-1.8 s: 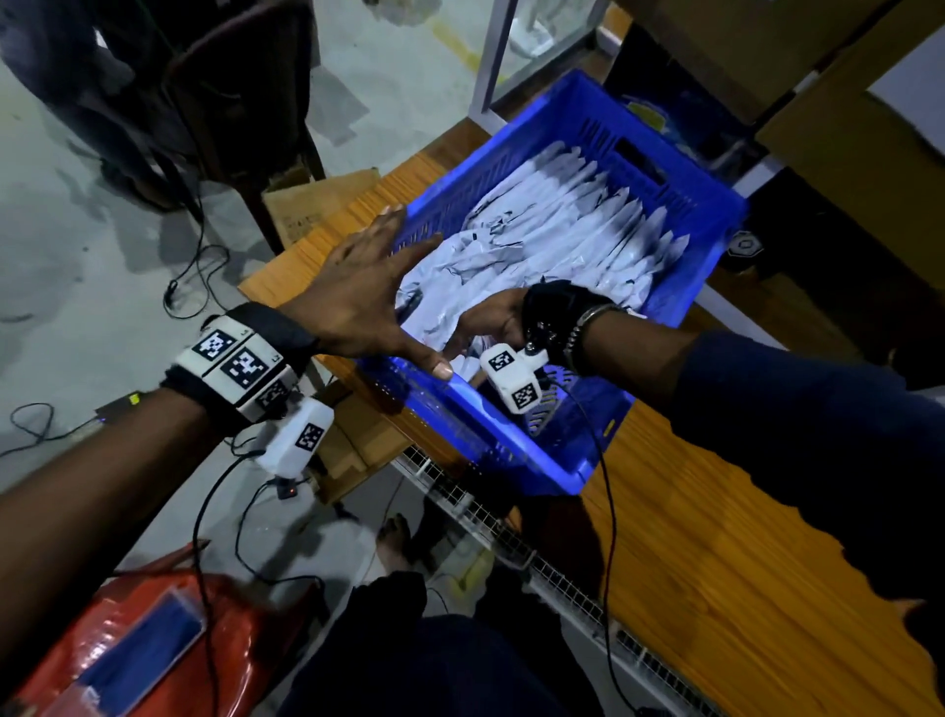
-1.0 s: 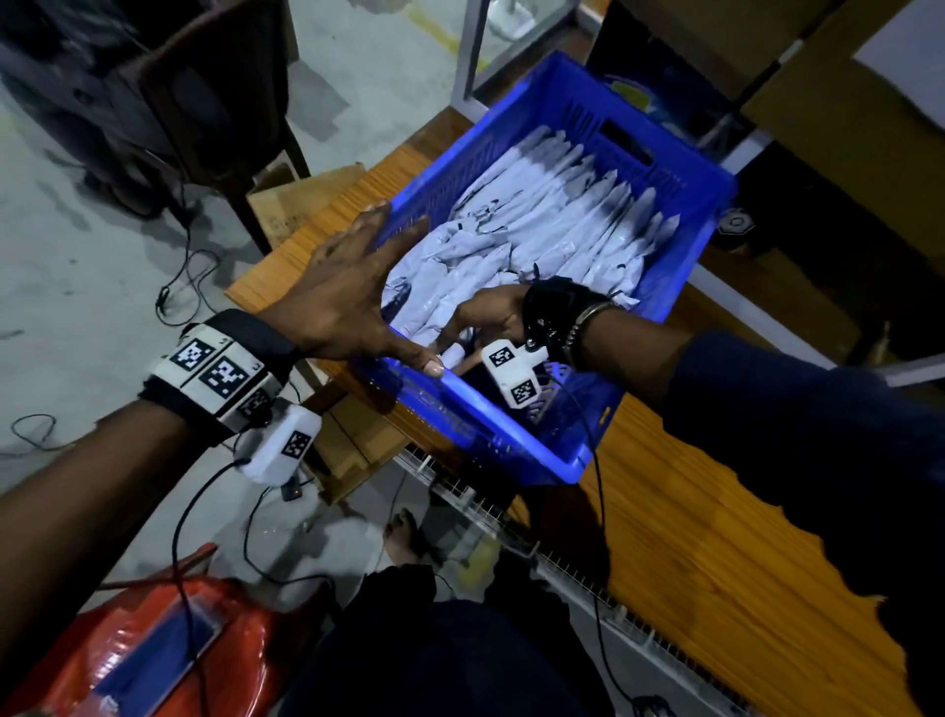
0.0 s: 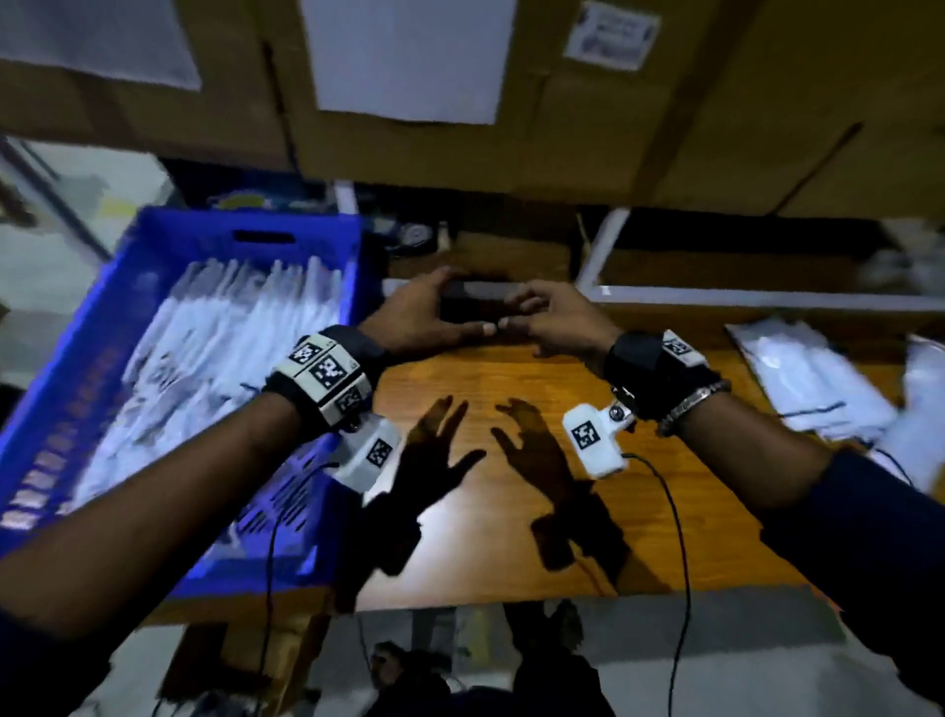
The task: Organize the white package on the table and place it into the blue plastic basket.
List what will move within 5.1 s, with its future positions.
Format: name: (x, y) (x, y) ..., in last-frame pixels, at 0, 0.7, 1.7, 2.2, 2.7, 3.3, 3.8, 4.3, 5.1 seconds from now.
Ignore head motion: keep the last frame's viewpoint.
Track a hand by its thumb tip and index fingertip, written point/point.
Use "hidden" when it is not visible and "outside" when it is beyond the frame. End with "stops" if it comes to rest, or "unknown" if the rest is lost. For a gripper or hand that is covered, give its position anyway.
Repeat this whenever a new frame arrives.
white package: (790, 377) (790, 377) (771, 372) (824, 360) (664, 361) (275, 403) (232, 474) (245, 493) (186, 506)
white package: (912, 448) (912, 448) (896, 458) (862, 366) (677, 336) (493, 405) (292, 480) (283, 491) (216, 501)
left hand: (491, 332)/(469, 283) (801, 382)/(755, 345) (817, 377)/(737, 363) (857, 359)/(805, 319) (700, 351)/(665, 305) (256, 394)/(206, 342) (93, 471)/(91, 447) (68, 579)/(7, 461) (78, 574)/(9, 456)
right hand: (499, 320)/(504, 308) (827, 379)/(826, 368) (899, 425)/outside (891, 341)/(890, 338) (659, 318)/(637, 314) (230, 360)/(268, 326) (213, 442)/(186, 432) (248, 479)/(262, 473) (176, 504)/(201, 482)

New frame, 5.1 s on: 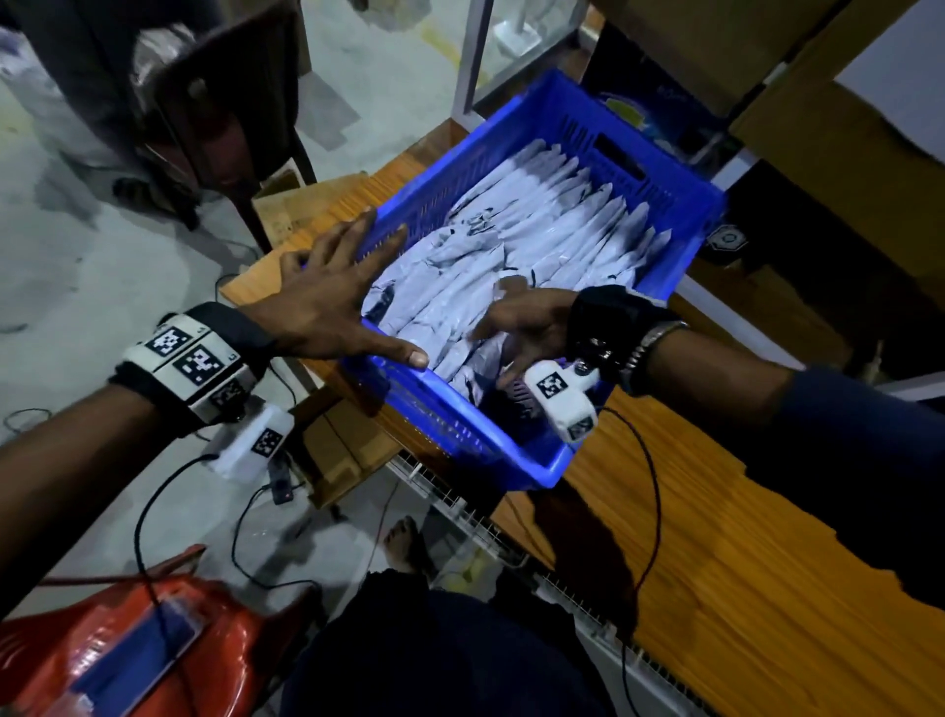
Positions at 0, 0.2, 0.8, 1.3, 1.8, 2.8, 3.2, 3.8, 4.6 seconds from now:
white package: (465, 352) (484, 363) (494, 358) (501, 354) hidden hidden hidden hidden hidden
white package: (484, 364) (514, 365) (517, 366) (519, 367) hidden hidden hidden hidden hidden
right hand: (465, 346)/(471, 337) (473, 352)/(480, 374) unknown

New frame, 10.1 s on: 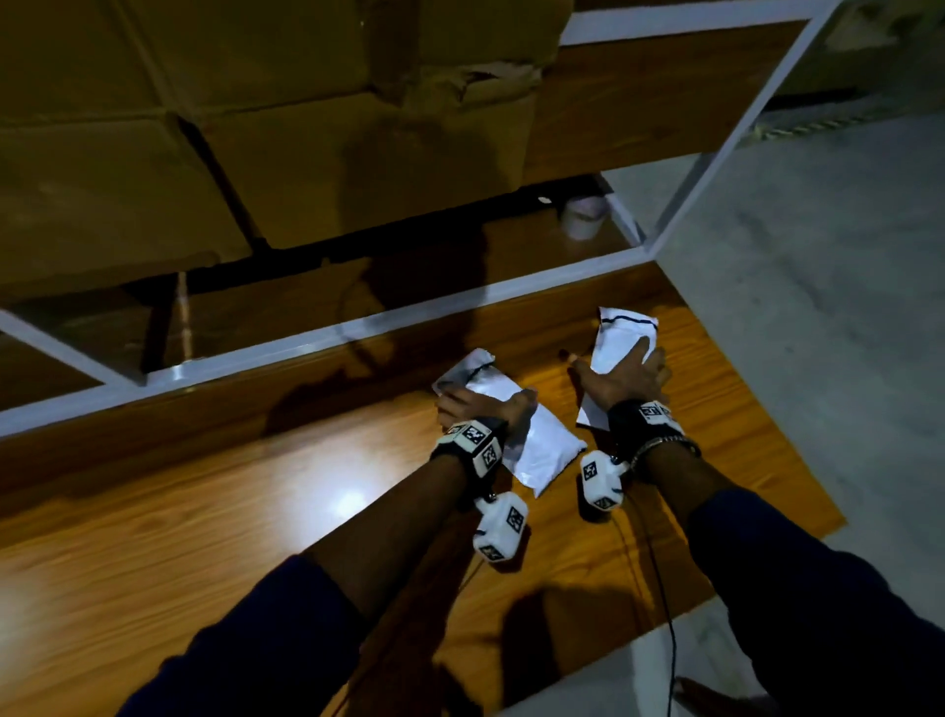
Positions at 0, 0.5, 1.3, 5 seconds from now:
white package: (514, 421) (496, 407) (341, 458) hidden
white package: (617, 362) (617, 367) (460, 441) outside
left hand: (516, 393)/(458, 398) (524, 421)/(477, 373) (356, 443)/(331, 383) outside
right hand: (575, 360)/(646, 339) (586, 378)/(619, 351) (446, 439)/(461, 416) outside

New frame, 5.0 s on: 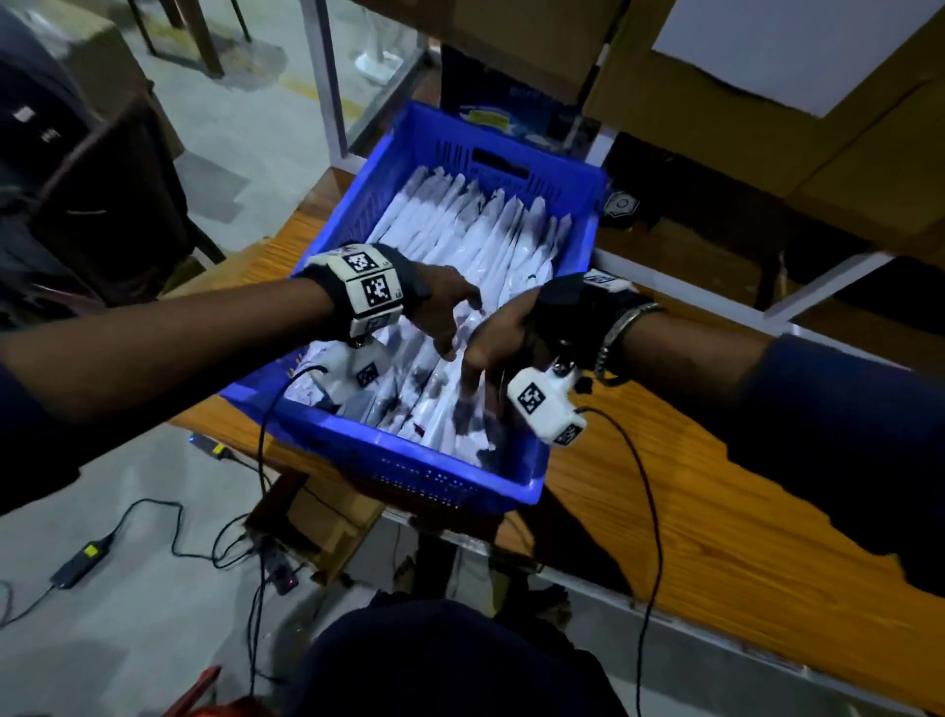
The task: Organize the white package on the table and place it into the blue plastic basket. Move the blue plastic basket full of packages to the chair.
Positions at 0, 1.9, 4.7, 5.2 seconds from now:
blue plastic basket: (436, 303) (520, 359) outside outside
left hand: (456, 357)/(474, 301) (359, 442)/(347, 430) outside outside
right hand: (467, 400)/(474, 408) (591, 210)/(598, 225) unknown

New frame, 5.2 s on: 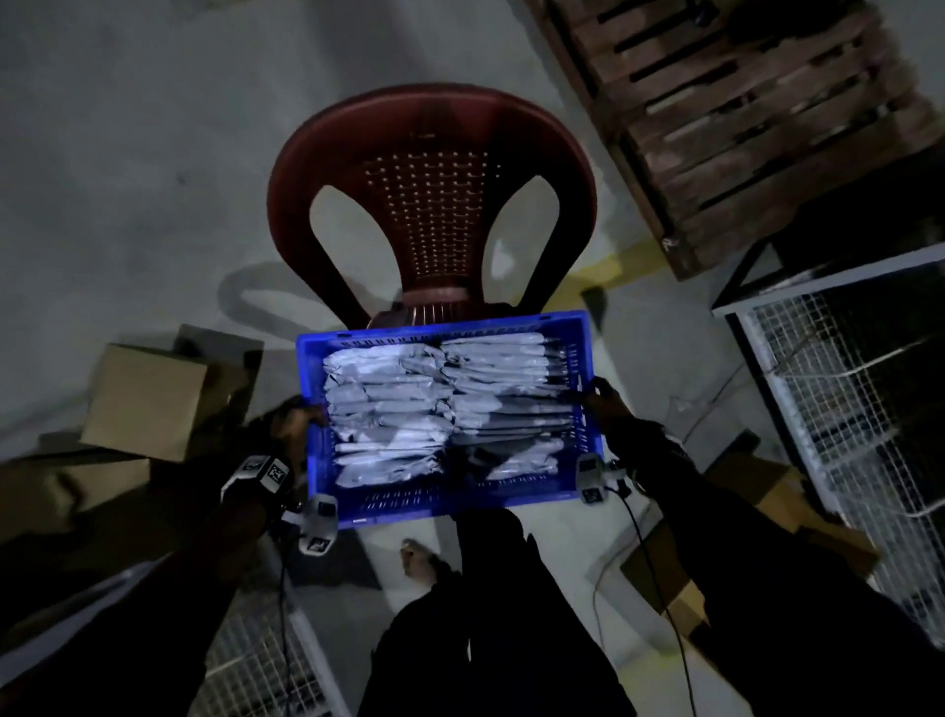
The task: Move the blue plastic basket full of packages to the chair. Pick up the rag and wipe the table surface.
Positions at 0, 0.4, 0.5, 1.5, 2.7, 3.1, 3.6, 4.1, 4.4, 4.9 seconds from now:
blue plastic basket: (450, 417) (454, 401) (453, 403) (475, 702) hidden hidden hidden hidden hidden hidden
left hand: (329, 421)/(332, 424) (341, 390)/(339, 389) (343, 388)/(341, 388) outside outside outside outside outside outside outside

